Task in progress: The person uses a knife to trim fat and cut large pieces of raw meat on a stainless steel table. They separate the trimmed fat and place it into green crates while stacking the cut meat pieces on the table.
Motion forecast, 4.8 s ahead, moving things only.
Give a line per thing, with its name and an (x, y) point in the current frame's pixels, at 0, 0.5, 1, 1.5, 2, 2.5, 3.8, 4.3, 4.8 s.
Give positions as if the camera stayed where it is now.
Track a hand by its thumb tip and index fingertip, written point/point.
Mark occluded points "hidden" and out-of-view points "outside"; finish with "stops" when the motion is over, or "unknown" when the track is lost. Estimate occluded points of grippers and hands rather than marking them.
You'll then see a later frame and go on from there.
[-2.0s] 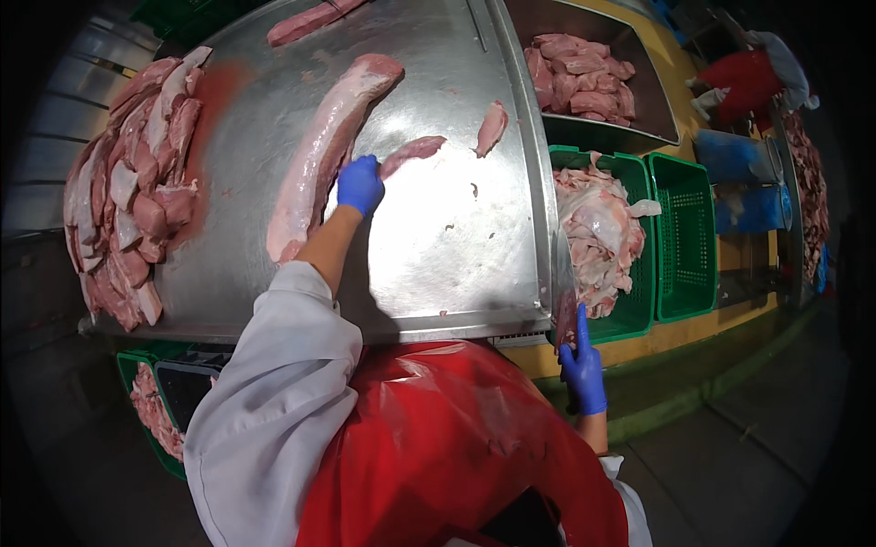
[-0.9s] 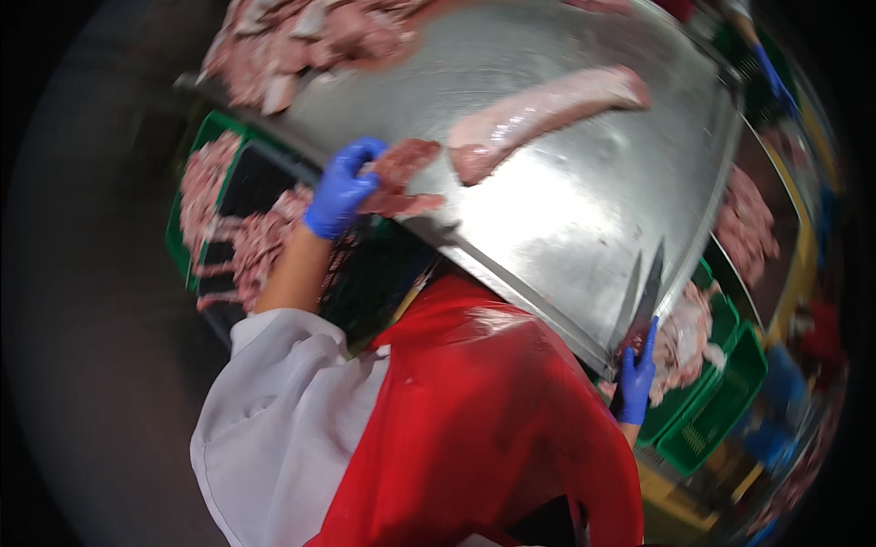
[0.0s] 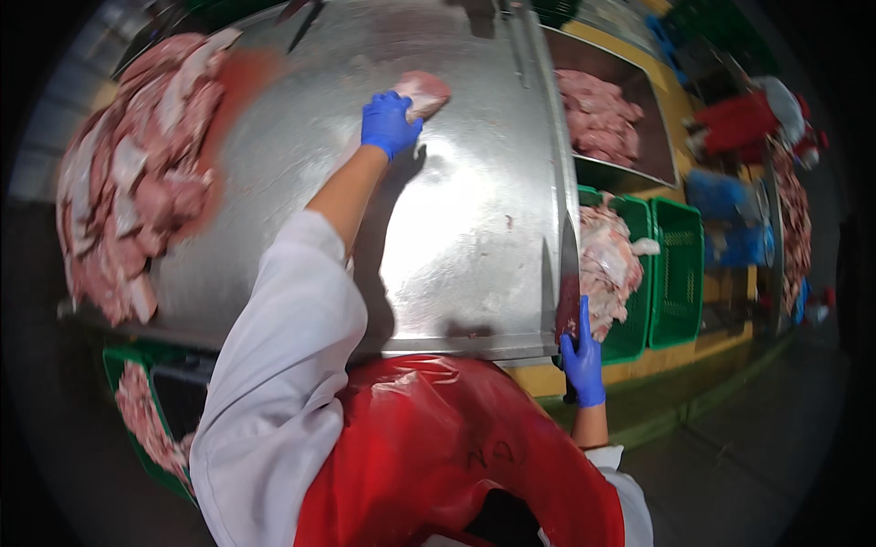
large black-handled knife: (568, 301) (588, 354) (538, 214) (483, 215) (467, 194) (473, 225) (413, 249) (374, 268) (350, 293)
long pork loin: (364, 157) (385, 203) (397, 210) (399, 212) (394, 216) (385, 213) (381, 216) (380, 217) (373, 230)
long strip of pale fat: hidden hidden hidden hidden (459, 165) (452, 160) (446, 183) (393, 207) (344, 250)
left hand: (417, 122)/(406, 100) (465, 195)/(449, 158) (467, 183)/(459, 179) (460, 176)/(453, 174) (463, 167)/(456, 165) (457, 158)/(449, 157) (481, 152)/(478, 159) (446, 127)/(445, 137) (432, 127)/(432, 132)
right hand: (567, 339)/(585, 299) (571, 378)/(599, 358) (525, 232)/(543, 206) (487, 232)/(484, 197) (471, 213)/(469, 170) (477, 238)/(467, 196) (415, 256)/(419, 207) (375, 278)/(378, 227) (351, 293)/(359, 250)

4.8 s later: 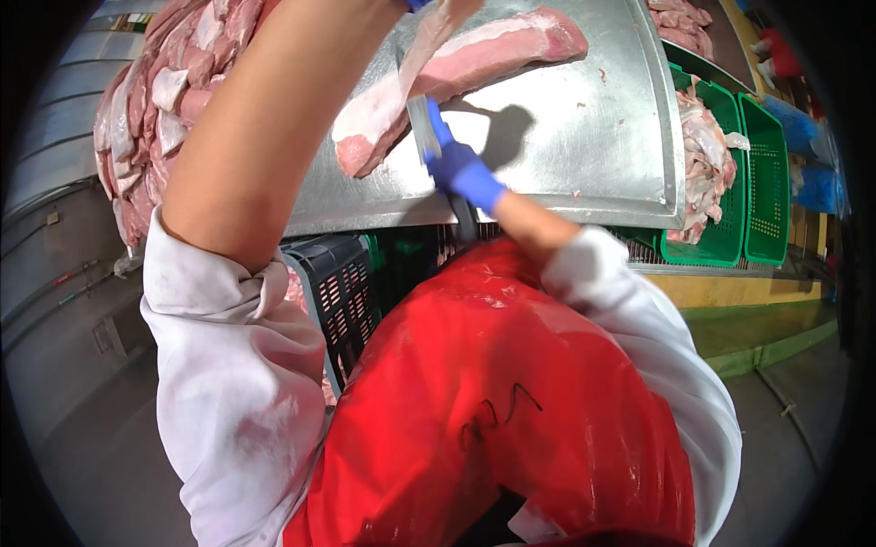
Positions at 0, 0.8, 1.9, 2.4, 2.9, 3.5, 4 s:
large black-handled knife: (430, 148) (376, 156) (342, 152) (310, 172) (538, 93) (568, 49) (545, 52)
long strip of pale fat: (424, 41) (365, 70) hidden hidden hidden hidden hidden
right hand: (431, 148)/(436, 100) (363, 142)/(374, 103) (325, 135)/(333, 95) (317, 181)/(293, 139) (544, 113)/(539, 64) (569, 62)/(579, 26) (552, 74)/(554, 37)

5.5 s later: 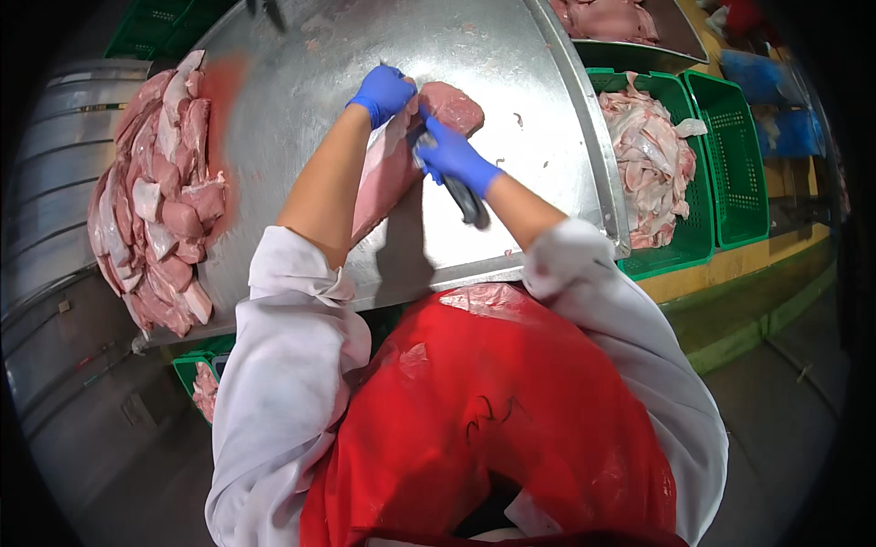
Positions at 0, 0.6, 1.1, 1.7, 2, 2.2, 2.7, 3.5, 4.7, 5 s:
large black-handled knife: (433, 157) (409, 219) (365, 199) (343, 231) (331, 254) (323, 279) (305, 296) (410, 120) (419, 109) (449, 239)
long pork loin: (394, 157) (381, 161) (381, 161) (381, 161) (381, 161) (381, 161) (381, 161) (367, 170) (376, 193) (376, 193)
thin strip of pinkish fat: (409, 98) (371, 120) (349, 132) (271, 223) (221, 262) (196, 283) (204, 275) hidden hidden hidden
left hand: (408, 92)/(412, 102) (383, 79)/(383, 88) (346, 70)/(348, 84) (237, 128)/(247, 147) (142, 178)/(151, 199) (99, 208)/(109, 227) unknown
right hand: (419, 151)/(421, 109) (409, 219)/(404, 166) (361, 212)/(366, 162) (344, 242)/(337, 196) (331, 259)/(323, 215) (333, 277)/(316, 243) (308, 302)/(287, 262) (412, 130)/(404, 92) (411, 106)/(409, 72) (456, 271)/(452, 208)

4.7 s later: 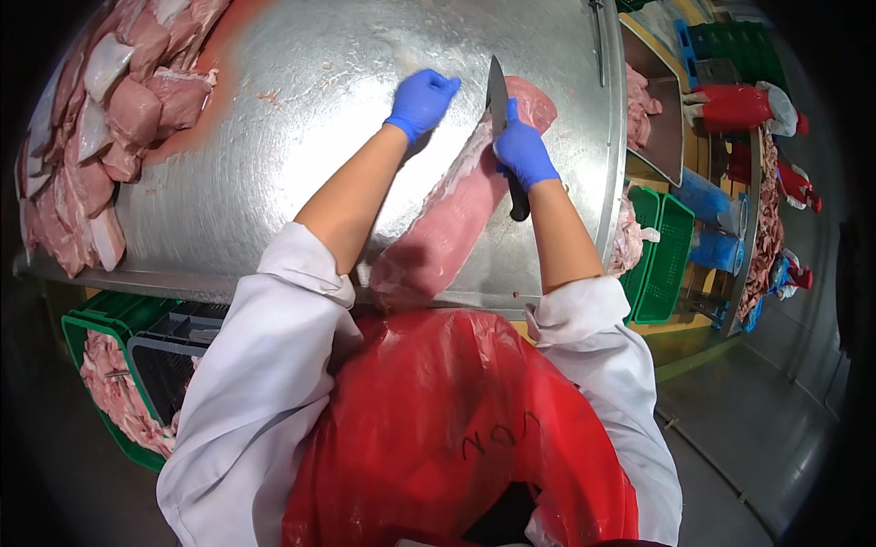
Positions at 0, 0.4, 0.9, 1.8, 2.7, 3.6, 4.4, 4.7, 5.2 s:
large black-handled knife: (502, 134) (527, 284) (493, 161) (469, 275) (397, 284) (452, 251) (344, 202) (433, 262) (334, 223)
long pork loin: (463, 198) (463, 198) (463, 198) (463, 198) (463, 198) (463, 198) (429, 136) (413, 136) (419, 135)
long strip of pink meat: hidden hidden (467, 168) (451, 172) (284, 344) (198, 487) hidden hidden hidden
left hand: (464, 92)/(452, 99) (401, 51)/(392, 63) (469, 146)/(463, 154) (477, 113)/(477, 124) (148, 442)/(127, 396) (194, 538)/(187, 540) (328, 228)/(317, 231) (313, 231)/(302, 234) (317, 217)/(302, 227)
right hand: (501, 129)/(513, 96) (534, 317)/(532, 256) (493, 169)/(508, 128) (471, 279)/(471, 224) (405, 292)/(371, 257) (469, 266)/(447, 221) (356, 207)/(330, 172) (450, 263)/(421, 233) (367, 232)/(332, 199)

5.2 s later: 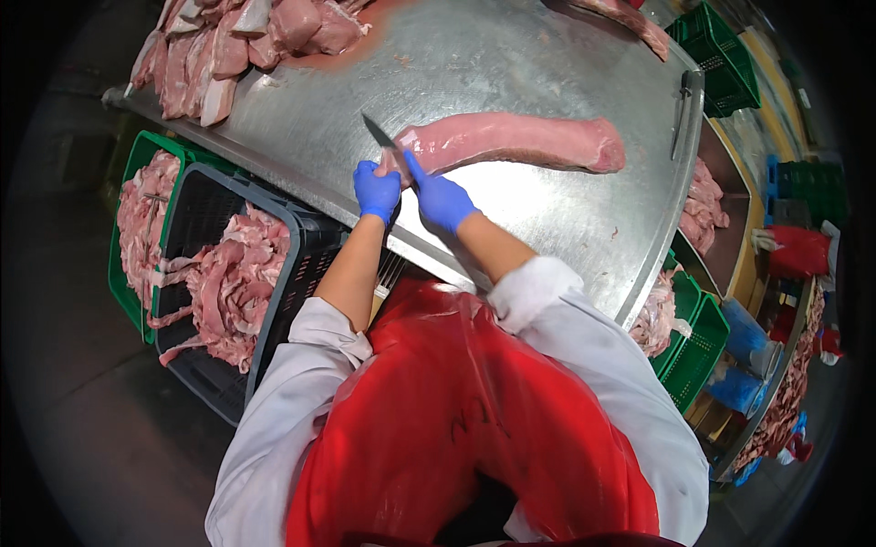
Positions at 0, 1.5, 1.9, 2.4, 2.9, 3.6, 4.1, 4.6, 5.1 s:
large black-handled knife: (408, 171) (519, 176) (509, 231) (604, 312) (623, 350) (620, 348) (584, 281) (546, 241) (551, 246)
long pork loin: (504, 137) (504, 153) (425, 124) (536, 132) (768, 222) hidden hidden hidden hidden
short cut piece of pork loin: hidden (572, 142) (572, 142) (572, 142) (578, 142) (781, 225) hidden hidden hidden
left hand: (395, 168)/(379, 172) (466, 167)/(475, 139) (427, 107)/(439, 113) (530, 98)/(561, 88) (542, 159)/(553, 110) (756, 229)/(755, 222) (437, 103)/(429, 86) (233, 107)/(211, 109) (235, 111)/(221, 110)
right hand: (431, 192)/(416, 151) (519, 196)/(535, 158) (511, 254)/(526, 215) (593, 337)/(620, 312) (607, 368)/(633, 352) (606, 366)/(634, 352) (578, 306)/(603, 276) (539, 262)/(564, 228) (541, 262)/(568, 236)

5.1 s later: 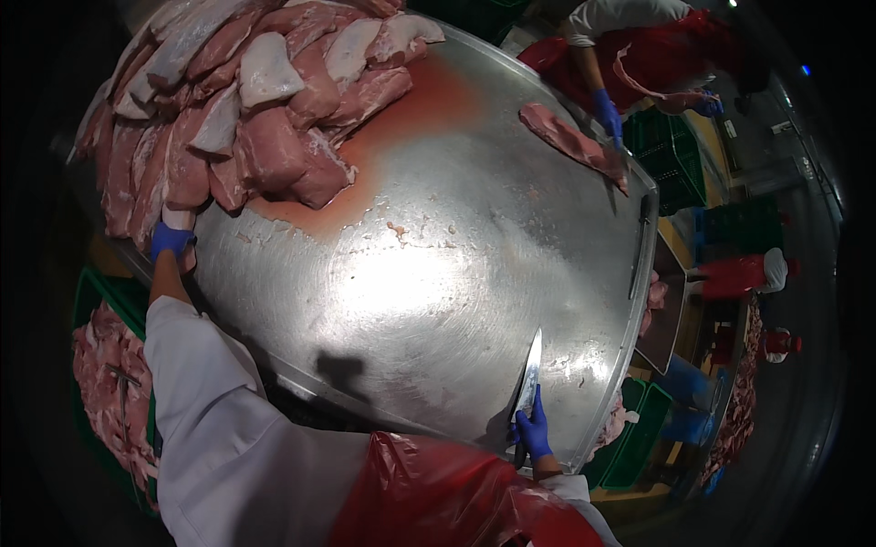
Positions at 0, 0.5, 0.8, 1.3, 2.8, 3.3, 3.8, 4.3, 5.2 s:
large black-handled knife: (526, 399) (518, 392) (517, 388) (577, 423) (563, 326) (548, 355) (531, 387) (521, 411) (564, 472)
pork loin with white fat cap: (179, 212) (223, 253) (351, 336) (510, 389) (567, 377) (567, 369) stops
left hand: (191, 234)/(173, 227) (247, 282)/(232, 283) (377, 336)/(356, 341) (456, 387)/(448, 342) (541, 331)/(563, 310) (544, 330)/(565, 309) (546, 312)/(561, 285) (523, 348)/(537, 324) (548, 354)/(550, 346)
right hand: (518, 415)/(539, 388) (509, 410)/(531, 383) (511, 404)/(528, 377) (569, 432)/(586, 413) (557, 334)/(579, 313) (549, 354)/(564, 326) (533, 389)/(548, 358) (520, 414)/(536, 384) (553, 489)/(578, 466)

